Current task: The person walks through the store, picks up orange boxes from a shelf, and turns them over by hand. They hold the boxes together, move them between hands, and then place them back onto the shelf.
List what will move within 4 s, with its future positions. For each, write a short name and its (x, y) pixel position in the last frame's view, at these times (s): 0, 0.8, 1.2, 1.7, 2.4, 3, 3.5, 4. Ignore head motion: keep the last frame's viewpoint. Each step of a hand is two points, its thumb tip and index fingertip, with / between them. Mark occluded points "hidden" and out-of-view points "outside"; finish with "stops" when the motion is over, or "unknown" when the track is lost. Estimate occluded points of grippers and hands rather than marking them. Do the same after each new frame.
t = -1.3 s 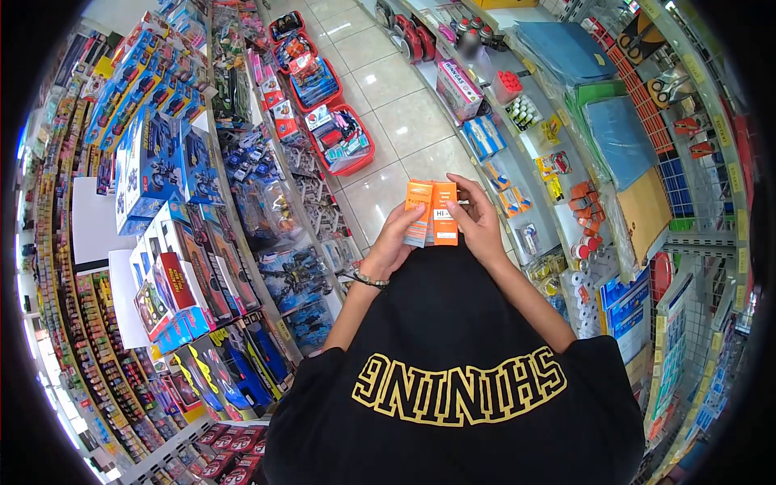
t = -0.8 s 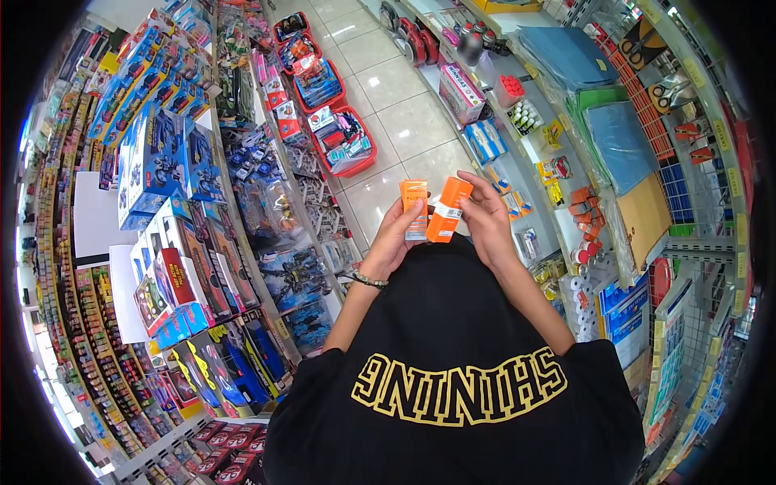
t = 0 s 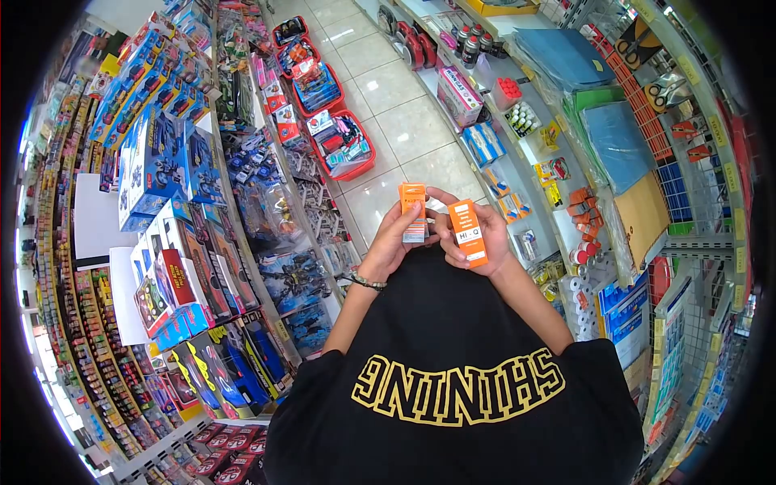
orange and grey boxes: (413, 212) (411, 219) (422, 226) (426, 223) (417, 216) (431, 217) (437, 210) (442, 219)
orange Hi-Q box with white label: (468, 233) (457, 234) (460, 223) (451, 223) (443, 208) (454, 211) (463, 207) (461, 216)
left hand: (415, 201)/(426, 198) (411, 209)/(426, 205) (423, 214)/(443, 213) (428, 214)/(442, 208) (414, 207)/(435, 197) (430, 209)/(445, 200) (436, 206)/(446, 197) (438, 211)/(449, 208)
right hand: (480, 199)/(432, 197) (466, 207)/(437, 206) (468, 199)/(457, 202) (458, 203)/(452, 196) (533, 228)/(525, 230) (554, 247)/(556, 243) (559, 251)/(565, 248) (582, 232)/(594, 239)

